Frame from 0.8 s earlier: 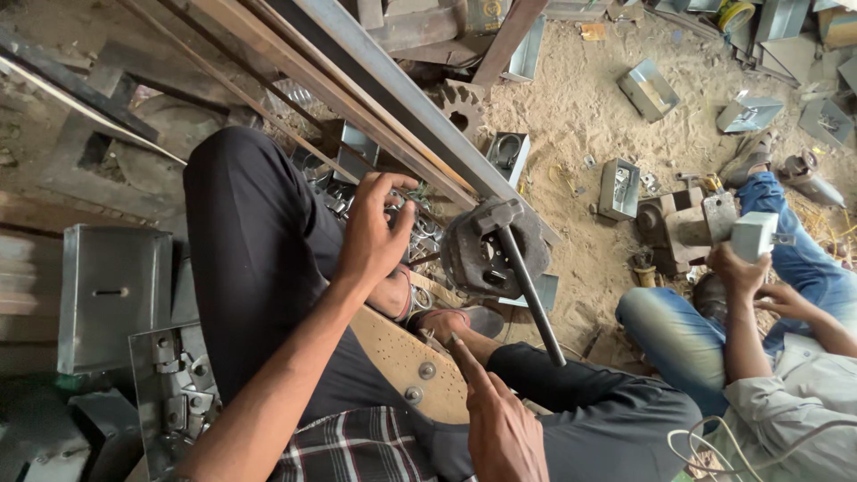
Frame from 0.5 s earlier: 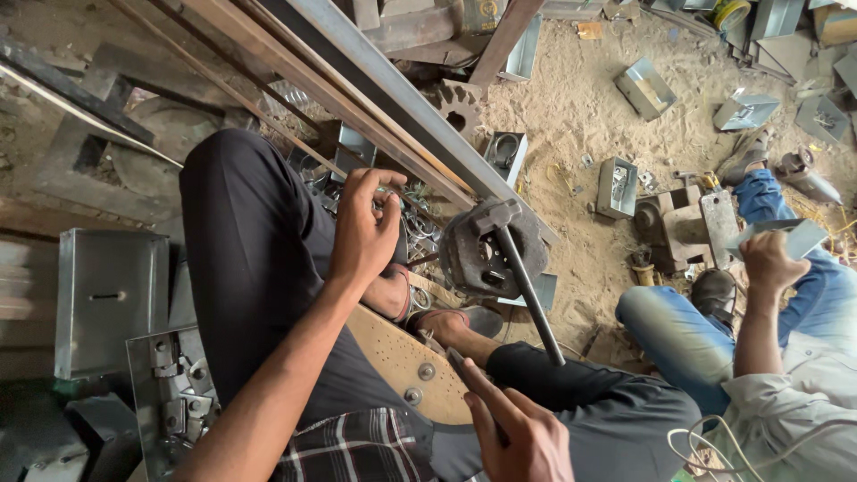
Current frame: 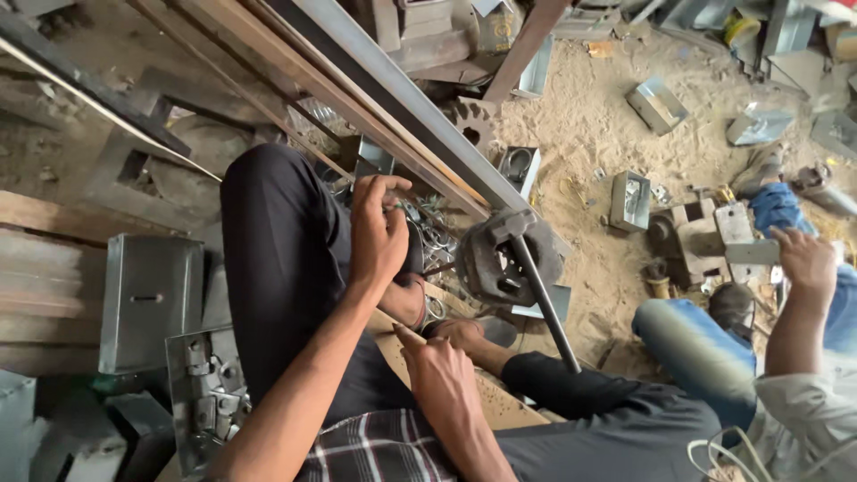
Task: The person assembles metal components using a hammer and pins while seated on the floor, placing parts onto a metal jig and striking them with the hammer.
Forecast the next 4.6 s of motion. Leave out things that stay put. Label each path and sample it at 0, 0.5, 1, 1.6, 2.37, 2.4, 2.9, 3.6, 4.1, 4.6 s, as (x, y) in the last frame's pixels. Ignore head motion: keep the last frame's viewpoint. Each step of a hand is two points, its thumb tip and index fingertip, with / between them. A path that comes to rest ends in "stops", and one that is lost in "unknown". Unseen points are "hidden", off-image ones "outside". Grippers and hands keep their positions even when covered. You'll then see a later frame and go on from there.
flat gray metal bar tool: (407, 335) (455, 375) (461, 367) (451, 363) (404, 331) (405, 336) (501, 354) (502, 350) (466, 361) (432, 373)
thin metal punch pin: (396, 201) (400, 200) (401, 203) (395, 200) (386, 186) (388, 191) (385, 198) (438, 232) stops
left hand: (395, 207)/(409, 182) (405, 206)/(411, 187) (406, 209)/(412, 191) (404, 205)/(409, 190) (368, 194)/(373, 180) (366, 194)/(375, 181) (378, 199)/(388, 189) (444, 233)/(449, 231) (444, 233)/(449, 232) (447, 225)/(453, 223)
right hand: (409, 347)/(402, 319) (447, 378)/(439, 347) (454, 373)/(455, 338) (445, 368)/(446, 337) (406, 349)/(405, 343) (406, 351)/(402, 337) (491, 355)/(497, 329) (494, 354)/(500, 332) (471, 377)/(461, 344) (434, 386)/(423, 362)

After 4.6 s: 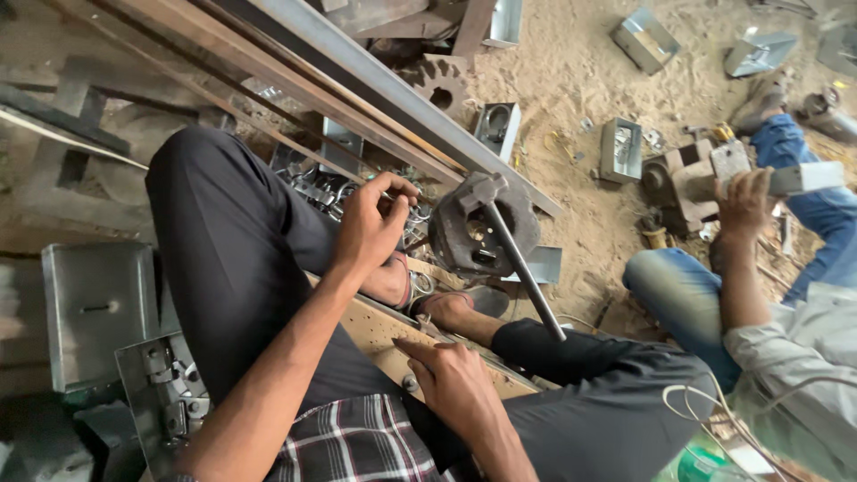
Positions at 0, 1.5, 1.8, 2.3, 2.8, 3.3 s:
flat gray metal bar tool: (408, 348) (451, 347) (415, 354) (412, 354) (483, 306) (488, 303)
left hand: (407, 195)/(413, 193) (392, 200)/(402, 191) (391, 202)/(401, 191) (388, 200)/(398, 186) (418, 249)/(423, 244) (382, 352)/(378, 304)
right hand: (412, 360)/(399, 338) (437, 353)/(436, 324) (401, 355)/(399, 333) (401, 357)/(397, 336) (491, 315)/(487, 295) (492, 307)/(493, 289)

